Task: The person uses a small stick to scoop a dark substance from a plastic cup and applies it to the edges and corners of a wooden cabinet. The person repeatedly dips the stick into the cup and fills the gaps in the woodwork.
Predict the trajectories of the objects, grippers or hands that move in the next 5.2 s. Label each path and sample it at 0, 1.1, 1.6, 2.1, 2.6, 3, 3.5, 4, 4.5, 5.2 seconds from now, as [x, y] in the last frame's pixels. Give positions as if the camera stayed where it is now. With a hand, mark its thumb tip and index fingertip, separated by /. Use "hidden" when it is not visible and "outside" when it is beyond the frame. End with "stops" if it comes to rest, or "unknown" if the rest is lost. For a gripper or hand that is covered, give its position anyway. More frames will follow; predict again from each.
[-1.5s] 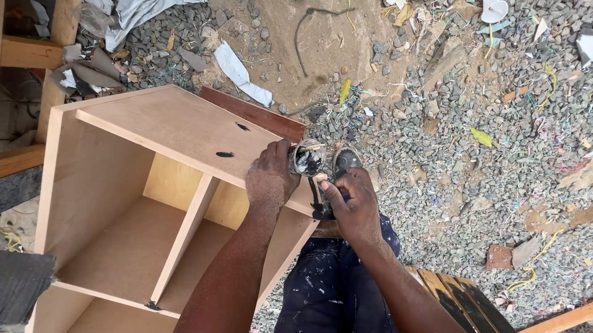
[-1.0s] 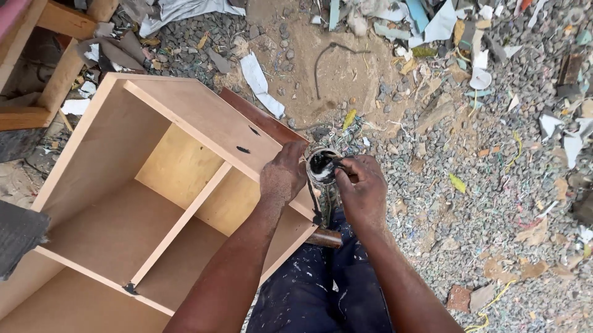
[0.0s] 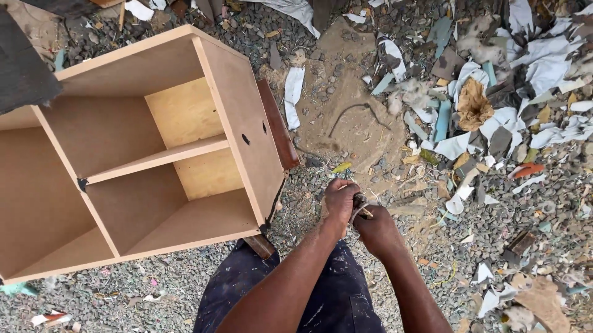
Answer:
clear plastic cup of dark filler with a wooden stirrer: [358, 206] [332, 141] [309, 90] [331, 112] [341, 120] [338, 119] [290, 102] [254, 63] [212, 35] outside
small dark applicator stick: hidden [329, 144] [309, 90] [353, 89] [354, 96] [336, 104] [282, 87] [242, 46] [256, 19] [249, 59]
left hand: [362, 188]/[359, 185] [317, 133]/[326, 109] [314, 100]/[299, 68] [342, 113]/[319, 95] [344, 114]/[322, 98] [346, 114]/[321, 101] [299, 100]/[276, 91] [264, 66]/[238, 52] [203, 41]/[208, 29] [233, 22]/[206, 4]
right hand: [353, 220]/[353, 227] [320, 143]/[325, 142] [295, 90]/[304, 94] [357, 81]/[361, 91] [356, 100]/[356, 103] [335, 119]/[337, 110] [278, 94]/[285, 91] [242, 51]/[246, 52] [253, 23]/[258, 25] [248, 64]/[250, 61]

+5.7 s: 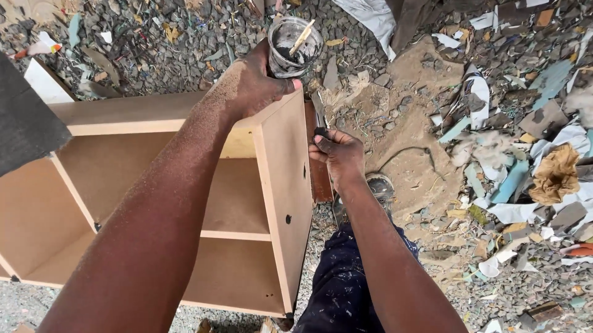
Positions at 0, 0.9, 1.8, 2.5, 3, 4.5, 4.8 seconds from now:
clear plastic cup of dark filler with a wooden stirrer: [293, 47] [303, 49] [305, 49] [308, 48] [303, 53] [307, 45] [310, 45]
small dark applicator stick: [321, 133] [318, 119] [305, 91] [306, 96] [307, 99] hidden hidden
left hand: [305, 82]/[296, 35] [311, 81]/[302, 44] [310, 72]/[303, 53] [312, 69]/[305, 54] [311, 76]/[292, 55] [310, 68]/[302, 51] [312, 69]/[301, 48]
right hand: [314, 136]/[317, 135] [315, 120]/[317, 120] [304, 90]/[306, 96] [302, 94]/[301, 97] [311, 96]/[311, 98] [300, 101]/[295, 103] [299, 102]/[294, 110]

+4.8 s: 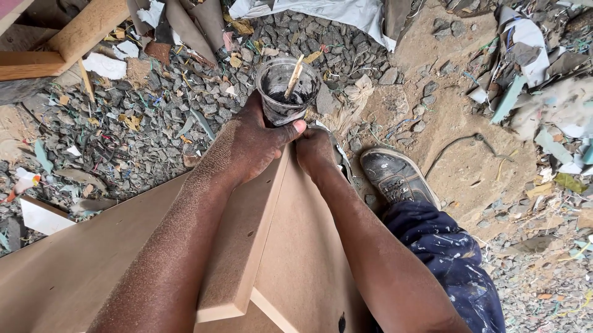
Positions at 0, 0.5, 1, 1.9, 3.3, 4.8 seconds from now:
clear plastic cup of dark filler with a wooden stirrer: [285, 90] [277, 100] [276, 97] [287, 86] [283, 91] [298, 137]
small dark applicator stick: hidden [310, 141] [303, 134] [299, 140] [290, 155] [332, 163]
left hand: [301, 124]/[275, 96] [295, 131]/[269, 105] [294, 132]/[274, 106] [308, 122]/[286, 96] [305, 124]/[281, 101] [307, 135]/[300, 111]
right hand: [299, 134]/[296, 144] [312, 141]/[310, 144] [304, 136]/[302, 138] [299, 145]/[294, 156] [298, 170]/[284, 160] [319, 174]/[333, 184]

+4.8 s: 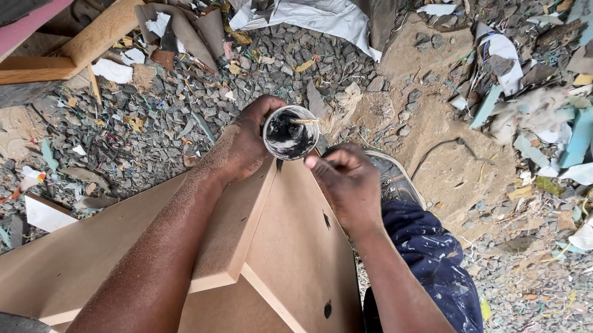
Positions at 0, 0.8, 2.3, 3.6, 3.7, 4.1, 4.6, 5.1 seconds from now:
clear plastic cup of dark filler with a wooden stirrer: [290, 132] [288, 123] [293, 116] [289, 107] [292, 106] [298, 107] [289, 115] [287, 113]
small dark applicator stick: [320, 155] hidden [309, 114] [290, 147] [290, 149] [288, 159] [281, 176] [300, 167]
left hand: [299, 131]/[292, 109] [298, 125]/[290, 92] [297, 134]/[279, 99] [290, 128]/[267, 99] [291, 129]/[270, 98] [298, 131]/[277, 100] [289, 137]/[268, 107] [290, 134]/[266, 105]
right hand: [308, 164]/[321, 175] [292, 130]/[279, 112] [299, 112]/[310, 112] [292, 148]/[289, 153] [292, 147]/[289, 153] [291, 159]/[287, 164] [283, 178]/[284, 188] [300, 174]/[296, 168]

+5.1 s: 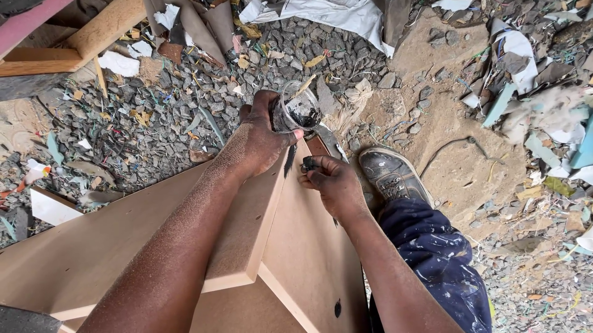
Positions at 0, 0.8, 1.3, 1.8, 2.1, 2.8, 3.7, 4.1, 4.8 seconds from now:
clear plastic cup of dark filler with a wooden stirrer: [297, 108] [299, 104] [304, 102] [303, 103] [301, 100] [303, 100] [314, 118] [311, 147] [191, 235]
small dark applicator stick: [308, 164] [296, 163] [289, 173] [292, 189] [291, 177] [273, 218] [341, 178] [319, 165] [169, 273]
left hand: [300, 130]/[276, 100] [299, 129]/[277, 98] [305, 127]/[283, 97] [302, 128]/[280, 98] [303, 123]/[280, 94] [307, 127]/[279, 90] [312, 132]/[310, 87] [313, 162]/[303, 99] [179, 242]/[130, 207]
right hand: [308, 171]/[303, 164] [299, 168]/[294, 166] [290, 172]/[283, 172] [293, 195]/[288, 193] [297, 179]/[292, 179] [279, 236]/[269, 219] [340, 193]/[341, 184] [323, 158]/[319, 139] [184, 268]/[174, 264]

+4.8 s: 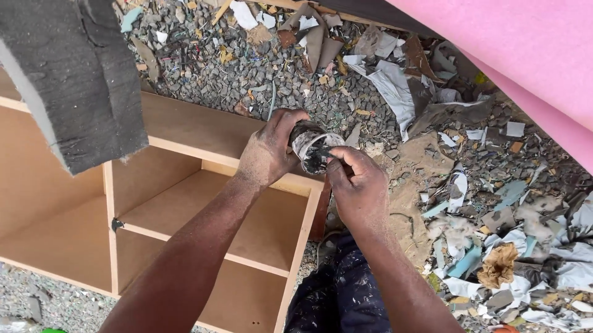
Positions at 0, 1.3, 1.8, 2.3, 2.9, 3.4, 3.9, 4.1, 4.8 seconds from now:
clear plastic cup of dark filler with a wooden stirrer: [314, 148] [318, 131] [315, 136] [312, 136] [302, 136] [304, 138] [311, 133] stops
small dark applicator stick: [323, 154] [339, 127] [315, 133] hidden hidden hidden [327, 116] [339, 103] [316, 120]
left hand: [293, 148]/[309, 116] [295, 142]/[303, 109] [295, 141]/[299, 109] [291, 145]/[297, 109] [294, 147]/[297, 113] stops
right hand: [333, 156]/[331, 151] [332, 134]/[340, 129] [319, 141]/[319, 136] [324, 147]/[321, 132] [312, 147]/[317, 159] [310, 148]/[318, 158] [332, 119]/[332, 118] [344, 106]/[340, 109] [314, 130]/[310, 127]

